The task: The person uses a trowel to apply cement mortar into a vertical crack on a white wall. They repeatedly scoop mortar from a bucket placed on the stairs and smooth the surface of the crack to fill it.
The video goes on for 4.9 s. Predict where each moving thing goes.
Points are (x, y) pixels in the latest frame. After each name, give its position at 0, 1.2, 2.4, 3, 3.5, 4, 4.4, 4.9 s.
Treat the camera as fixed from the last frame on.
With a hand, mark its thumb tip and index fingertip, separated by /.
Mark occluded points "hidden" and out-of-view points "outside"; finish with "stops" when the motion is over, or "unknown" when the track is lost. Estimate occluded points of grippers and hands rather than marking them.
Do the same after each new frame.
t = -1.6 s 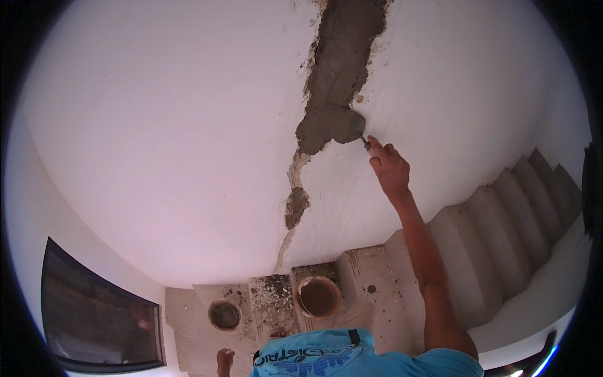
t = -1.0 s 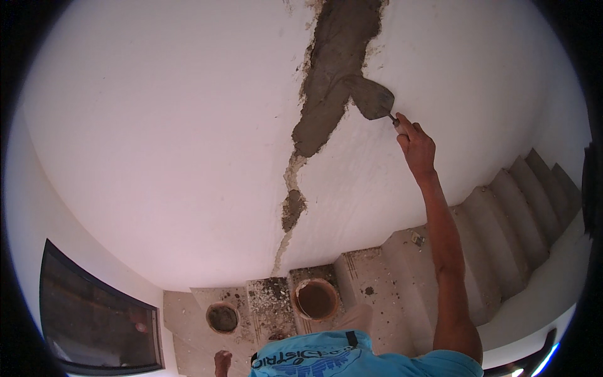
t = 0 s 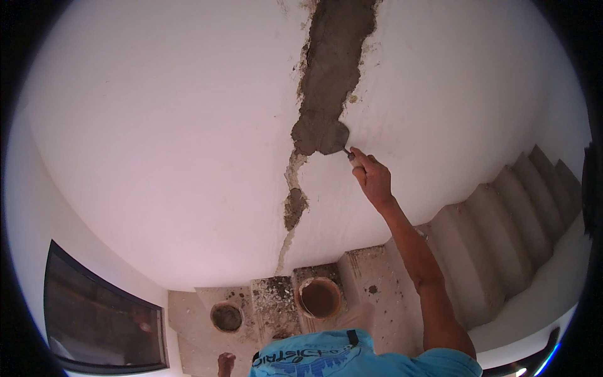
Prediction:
metal trowel with wooden handle: (334, 139) (369, 110) (370, 59) (371, 45) (313, 235) (326, 216) (327, 212) (303, 266)
right hand: (358, 167)/(355, 149) (398, 138)/(392, 118) (401, 90)/(397, 68) (391, 78)/(390, 62) (339, 257)/(339, 247) (344, 248)/(346, 238) (343, 246)/(339, 238) (320, 284)/(314, 286)

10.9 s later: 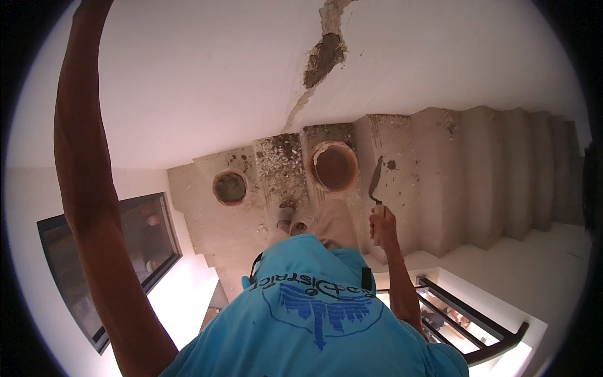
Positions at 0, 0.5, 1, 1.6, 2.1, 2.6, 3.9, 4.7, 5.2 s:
metal trowel with wooden handle: (375, 184) (361, 206) (357, 210) (345, 204) (283, 177) (285, 191) (292, 176) (285, 182) (332, 189)
orange bucket of gray mortar: (230, 188) (230, 188) (230, 188) (230, 188) (230, 188) (230, 188) (230, 188) (237, 194) (245, 191)
right hand: (371, 216)/(374, 214) (360, 232)/(361, 232) (363, 234)/(365, 233) (364, 224)/(365, 222) (305, 193)/(300, 194) (303, 203)/(297, 211) (305, 193)/(296, 203) (301, 197)/(292, 206) (338, 218)/(327, 216)

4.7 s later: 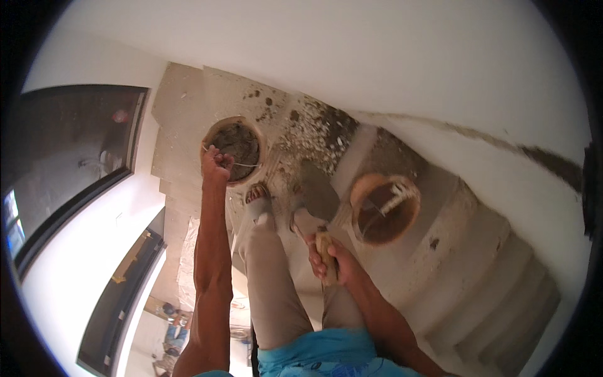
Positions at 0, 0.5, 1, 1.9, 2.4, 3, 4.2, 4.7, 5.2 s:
metal trowel with wooden handle: (320, 200) (373, 248) (360, 293) (336, 302) (358, 312) (434, 265) (443, 265) (450, 267) (501, 303)
orange bucket of gray mortar: (234, 151) (250, 181) (355, 282) (460, 292) (456, 274) stops
left hand: (209, 145)/(215, 150) (237, 179)/(236, 190) (365, 309)/(349, 290) (471, 292)/(468, 289) (461, 217)/(458, 212) (166, 178)/(162, 175) (136, 211)/(136, 204) unknown
right hand: (334, 246)/(306, 237) (357, 292)/(342, 273) (342, 305)/(336, 297) (315, 312)/(312, 302) (337, 332)/(334, 319) (416, 290)/(423, 286) (430, 284)/(423, 286) (428, 280)/(425, 271) (475, 311)/(476, 304)

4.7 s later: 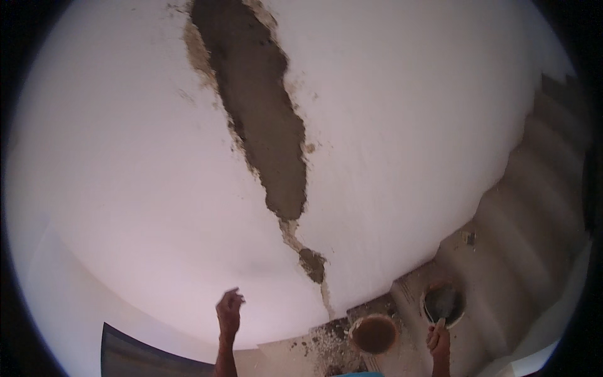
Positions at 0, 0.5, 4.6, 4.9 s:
metal trowel with wooden handle: (445, 304) (442, 279) (411, 292) (400, 286)
left hand: (237, 299)/(239, 292) (167, 195)/(156, 182) unknown
right hand: (440, 326)/(435, 325) (426, 308)/(425, 306) (419, 328)/(414, 320) (406, 330)/(401, 318)

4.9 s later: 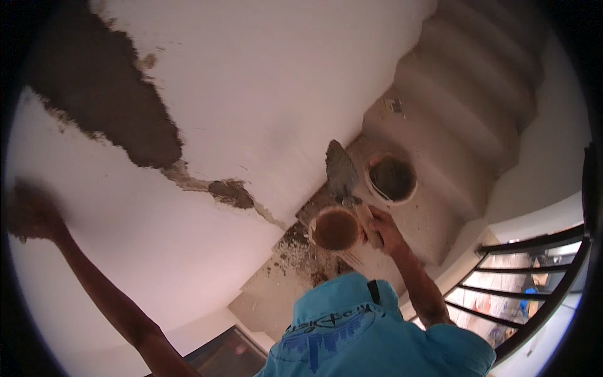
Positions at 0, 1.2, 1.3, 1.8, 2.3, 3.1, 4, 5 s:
metal trowel with wooden handle: (343, 176) outside outside (196, 52) outside hidden hidden hidden
right hand: (371, 224)/(358, 210) (198, 114)/(195, 43) (204, 138)/(213, 65) (262, 121)/(251, 104) outside unknown

